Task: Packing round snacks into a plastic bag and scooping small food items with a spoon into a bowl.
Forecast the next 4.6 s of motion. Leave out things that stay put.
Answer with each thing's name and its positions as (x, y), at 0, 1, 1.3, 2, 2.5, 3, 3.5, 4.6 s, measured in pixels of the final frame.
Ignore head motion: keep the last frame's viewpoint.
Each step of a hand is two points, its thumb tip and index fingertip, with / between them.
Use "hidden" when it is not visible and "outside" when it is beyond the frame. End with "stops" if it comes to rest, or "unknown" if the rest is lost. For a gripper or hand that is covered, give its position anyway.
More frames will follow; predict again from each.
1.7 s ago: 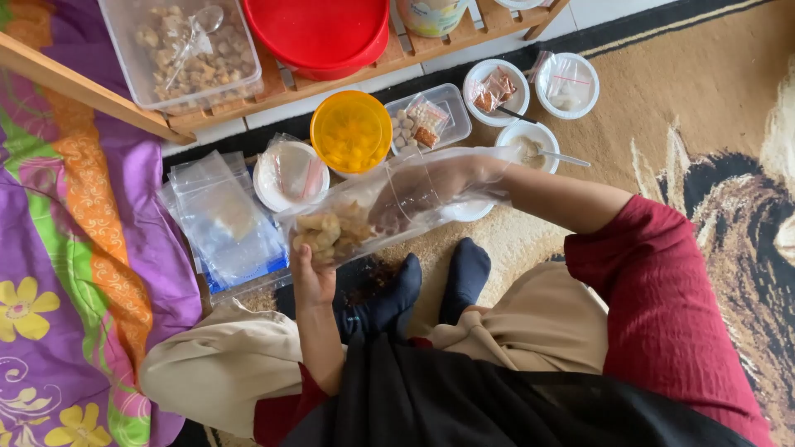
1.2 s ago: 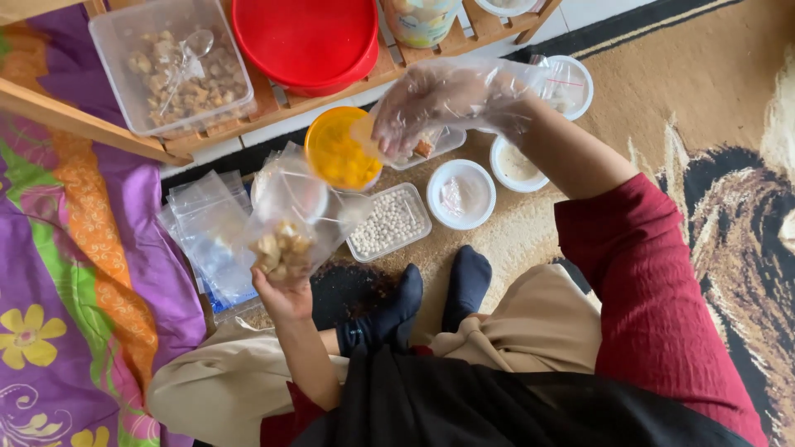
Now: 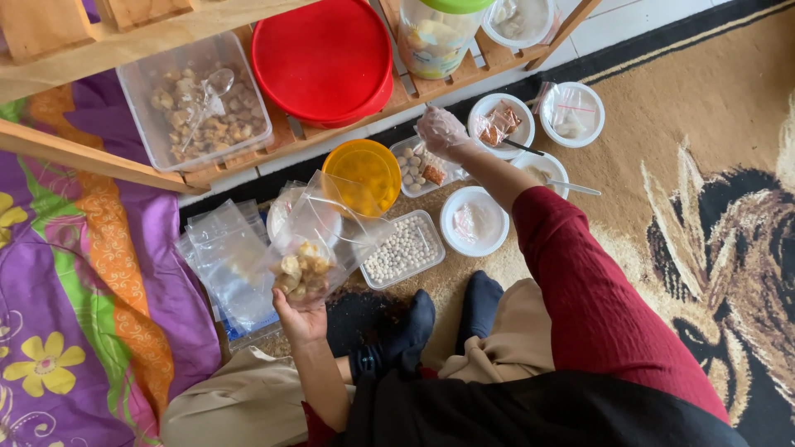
large clear plastic bag of snacks: (318, 248) (330, 254) (332, 254) (340, 265) (348, 273) (352, 275) (351, 274) (365, 276)
small packet of white balls: (426, 118) (427, 139) (402, 172) (404, 232) (409, 251) (394, 265) (389, 266) (402, 304)
left hand: (269, 287)/(286, 269) (282, 287)/(292, 274) (291, 287)/(289, 274) (296, 291)/(285, 276) (304, 302)/(291, 274) (308, 300)/(293, 276) (306, 299)/(295, 274) (313, 295)/(308, 271)
right hand: (426, 133)/(421, 138) (445, 137)/(444, 137) (444, 148)/(428, 167) (430, 246)/(416, 238) (430, 260)/(401, 264) (423, 259)/(409, 250) (424, 263)/(392, 241) (422, 300)/(384, 268)

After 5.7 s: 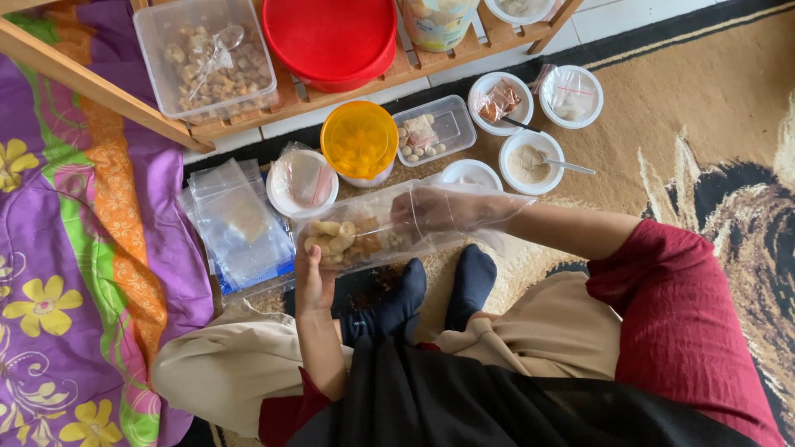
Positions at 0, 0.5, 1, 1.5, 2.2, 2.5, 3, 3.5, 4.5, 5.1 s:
large clear plastic bag of snacks: (358, 232) (362, 234) (361, 235) (361, 233) (340, 222) (333, 217) (320, 217) (309, 221) (279, 224) (276, 226)
small packet of white balls: (391, 236) (386, 236) (384, 235) (376, 246) (356, 233) (347, 223) (339, 227) (330, 233) (293, 235) (287, 236)
left hand: (313, 244)/(310, 223) (316, 242)/(313, 220) (318, 242)/(314, 221) (313, 245)/(307, 223) (339, 238)/(325, 220) (343, 224)/(304, 223) (332, 237)/(319, 217) (290, 246)/(297, 203) (259, 235)/(270, 222) (260, 236)/(270, 222)
right hand: (403, 233)/(389, 223) (399, 248)/(381, 229) (388, 256)/(393, 246) (394, 249)/(390, 243) (371, 243)/(367, 231) (360, 232)/(353, 217) (352, 241)/(349, 229) (345, 239)/(335, 229) (462, 128)/(447, 129) (424, 140)/(441, 145)

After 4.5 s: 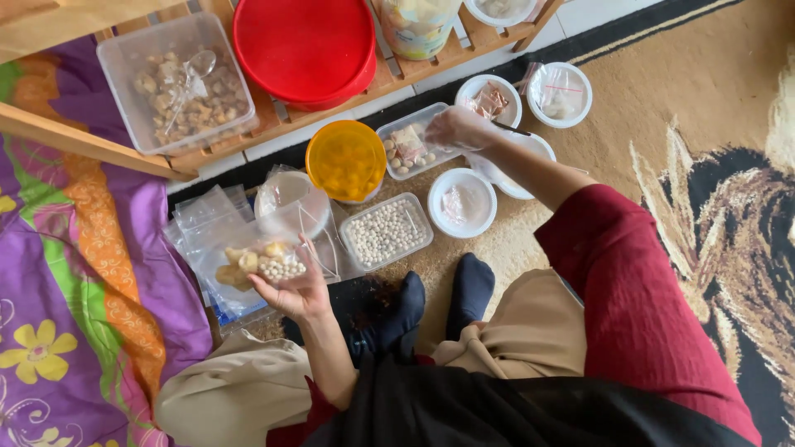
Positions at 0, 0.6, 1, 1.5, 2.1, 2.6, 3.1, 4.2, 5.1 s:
large clear plastic bag of snacks: (268, 256) (265, 258) (268, 257) (280, 259) (280, 268) (281, 271) (297, 264) (344, 274) (350, 258)
small packet of white balls: (283, 266) (277, 266) (285, 265) (296, 266) (303, 270) (310, 275) (321, 275) hidden hidden
small packet of beige powder: (407, 140) (407, 139) (423, 123) (399, 157) (357, 235) (345, 263) (356, 285) (373, 288) (366, 270)
left hand: (247, 271)/(259, 253) (249, 271)/(259, 253) (252, 272)/(262, 255) (263, 270)/(275, 252) (265, 275)/(273, 256) (268, 283)/(274, 256) (279, 281)/(286, 250) (272, 359)/(257, 261) (340, 287)/(298, 251)
right hand: (449, 138)/(433, 139) (411, 152)/(429, 157) (422, 121)/(421, 120) (425, 130)/(420, 129) (382, 200)/(364, 206) (378, 225)/(356, 220) (385, 257)/(354, 251) (389, 240)/(364, 232) (395, 252)/(366, 238)

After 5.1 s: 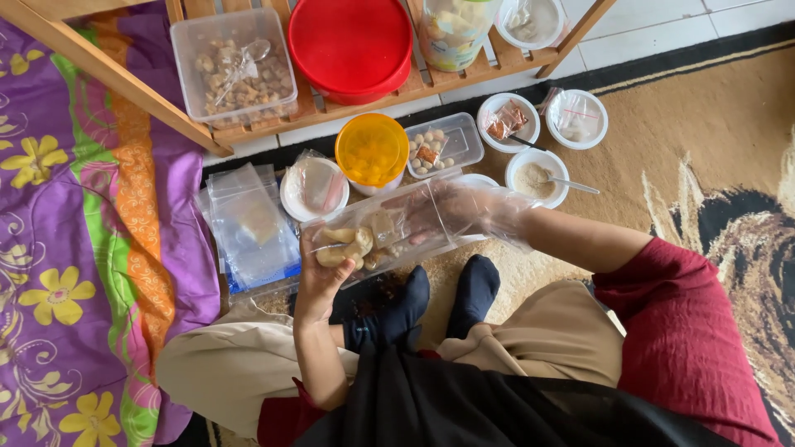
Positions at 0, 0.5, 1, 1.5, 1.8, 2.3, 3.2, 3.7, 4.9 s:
large clear plastic bag of snacks: (366, 233) (359, 234) (356, 232) (348, 228) (348, 230) (346, 226) (330, 229) (326, 220) (307, 215)
small packet of white balls: hidden hidden hidden (370, 238) (371, 240) (375, 232) (359, 232) (344, 227) (323, 220)
small packet of beige powder: (385, 226) (379, 225) (364, 221) (361, 213) (360, 215) (358, 208) (339, 214) (328, 207) (298, 207)
left hand: (354, 257)/(319, 221) (342, 256)/(308, 222) (334, 252)/(305, 222) (328, 248)/(300, 219) (326, 249)/(298, 221) (324, 246)/(298, 217) (284, 239)/(284, 220) (277, 236)/(280, 221) (249, 236)/(256, 230)
right hand: (411, 225)/(385, 211) (389, 204)/(379, 205) (386, 206)/(374, 211) (382, 201)/(378, 213) (385, 203)/(384, 209) (396, 201)/(378, 204) (399, 189)/(386, 199) (411, 146)/(399, 151) (425, 164)/(430, 158)

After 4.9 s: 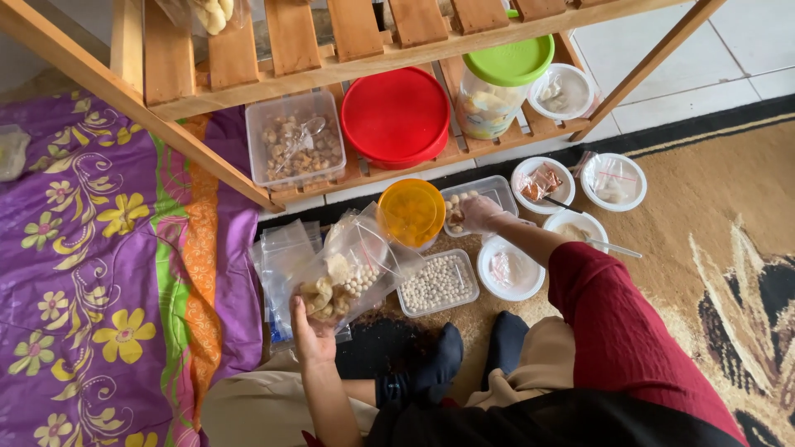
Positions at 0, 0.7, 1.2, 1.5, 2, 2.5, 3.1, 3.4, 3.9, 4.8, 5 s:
large clear plastic bag of snacks: (345, 273) (359, 274) (365, 279) (364, 281) (365, 280) (367, 280) (374, 279) (377, 278) (379, 288) (400, 291) (402, 294)
small packet of white balls: (360, 278) (375, 277) (384, 282) (383, 282) (383, 283) (384, 284) (391, 282) (395, 282) (401, 293) hidden hidden
small packet of beige powder: (338, 266) (352, 265) (362, 268) (360, 268) (361, 269) (360, 270) (368, 269) (374, 268) (384, 277) hidden hidden
small packet of red chili powder: (457, 216) (479, 208) (500, 208) (499, 202) (495, 207) (494, 210) (482, 221) (453, 232) (433, 282) (400, 303) (403, 300)
left hand: (292, 292)/(298, 286) (307, 290)/(315, 280) (316, 295)/(320, 281) (314, 295)/(319, 284) (316, 296)/(320, 283) (316, 296)/(321, 284) (323, 294)/(326, 282) (326, 296)/(326, 284) (330, 299)/(323, 283) (346, 301)/(341, 280) (354, 301)/(349, 280)
right hand: (458, 225)/(464, 218) (476, 218)/(477, 214) (494, 223)/(500, 217) (493, 210)/(503, 211) (489, 217)/(498, 216) (487, 215)/(496, 216) (481, 217)/(485, 221) (465, 230)/(466, 210) (457, 270)/(437, 269) (430, 295)/(403, 282) (430, 296)/(404, 279)

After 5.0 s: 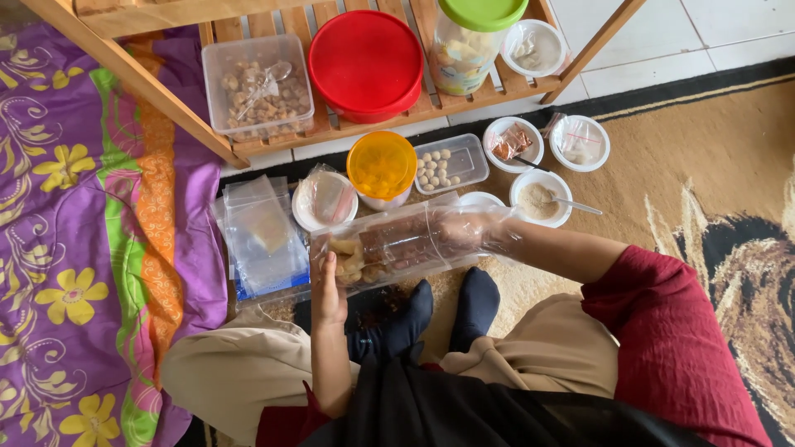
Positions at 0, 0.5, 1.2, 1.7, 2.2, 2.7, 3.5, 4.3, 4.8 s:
large clear plastic bag of snacks: (375, 247) (375, 248) (376, 244) (362, 241) (361, 217) (384, 207) (366, 238) stops
small packet of white balls: hidden hidden hidden (387, 250) (387, 225) (388, 195) hidden hidden hidden
small packet of red chili powder: (376, 247) (378, 242) (376, 241) (358, 234) (357, 227) (366, 215) (352, 257) stops
left hand: (326, 254)/(321, 234) (353, 267)/(325, 232) (351, 259)/(327, 231) (329, 252)/(318, 231) (334, 248)/(351, 247) (380, 264)/(381, 232) (379, 273)/(333, 227) (379, 266)/(341, 241) (382, 272)/(345, 246)
right hand: (403, 240)/(378, 226) (391, 254)/(368, 236) (399, 236)/(380, 234) (413, 206)/(391, 207) (422, 143)/(432, 116) (370, 227)/(362, 191) (387, 192)/(363, 197) (389, 216)/(392, 207) (381, 224)/(379, 218)

